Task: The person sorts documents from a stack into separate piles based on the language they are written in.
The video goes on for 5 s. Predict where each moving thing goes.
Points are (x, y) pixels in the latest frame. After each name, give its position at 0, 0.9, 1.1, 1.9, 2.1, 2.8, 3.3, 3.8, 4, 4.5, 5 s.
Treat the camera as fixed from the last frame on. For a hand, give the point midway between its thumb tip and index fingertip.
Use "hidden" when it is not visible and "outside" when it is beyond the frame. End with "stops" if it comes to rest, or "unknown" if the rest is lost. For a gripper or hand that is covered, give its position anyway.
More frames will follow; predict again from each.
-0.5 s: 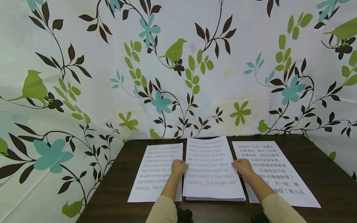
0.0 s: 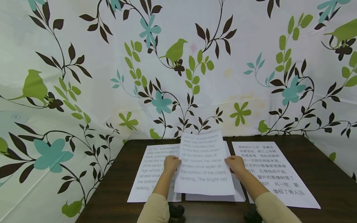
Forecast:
white sheet with English text: (203, 161) (182, 156) (177, 157) (163, 159) (162, 160) (161, 164) (161, 167) (161, 169) stops
left hand: (178, 163) (156, 159) (151, 160) (137, 162) (135, 163) (135, 166) (136, 169) (135, 170) (133, 170) (132, 168) (135, 163)
right hand: (226, 163) (202, 157) (198, 157) (185, 161) (183, 162) (180, 166) (179, 170) (178, 172) (179, 171) (178, 170) (180, 165)

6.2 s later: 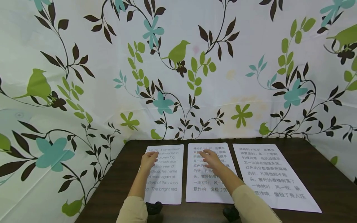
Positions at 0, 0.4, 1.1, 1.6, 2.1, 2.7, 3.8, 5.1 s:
left hand: (154, 154) (163, 152) (177, 152) (183, 156) (185, 163) (187, 164) (186, 162) (184, 167)
right hand: (201, 153) (211, 149) (226, 148) (233, 153) (236, 161) (237, 164) unknown

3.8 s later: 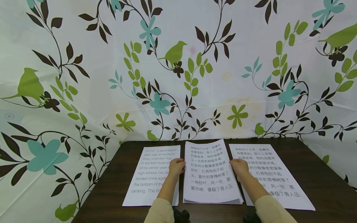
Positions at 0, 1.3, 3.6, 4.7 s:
white sheet with Chinese text: (208, 170) (206, 167) (249, 159) (263, 167)
left hand: (183, 163) (181, 168) (222, 158) (237, 169)

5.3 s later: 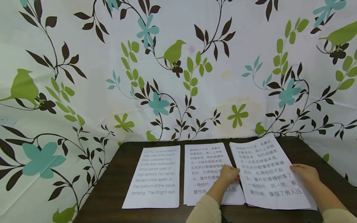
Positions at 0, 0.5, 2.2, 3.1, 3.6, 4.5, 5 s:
left hand: (240, 174) (243, 177) (207, 156) (177, 159) (178, 164) (182, 169) (182, 168)
right hand: (297, 169) (298, 172) (276, 157) (242, 152) (234, 162) (231, 167) (232, 166)

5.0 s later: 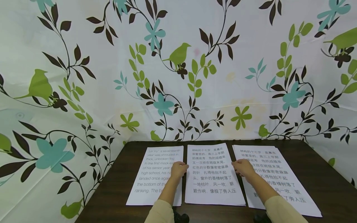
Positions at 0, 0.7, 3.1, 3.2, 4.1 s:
white sheet with Chinese text: (210, 172) (211, 173) (243, 156) (247, 156) (266, 161)
left hand: (185, 168) (187, 174) (216, 156) (219, 156) (236, 160)
right hand: (234, 167) (234, 173) (273, 159) (276, 159) (300, 164)

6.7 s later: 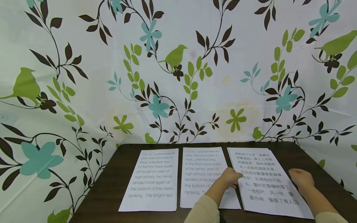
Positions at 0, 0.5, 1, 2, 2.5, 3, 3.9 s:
left hand: (242, 180) (233, 173) (218, 163) (185, 161) (181, 169) (181, 171) (182, 174)
right hand: (296, 174) (288, 167) unknown

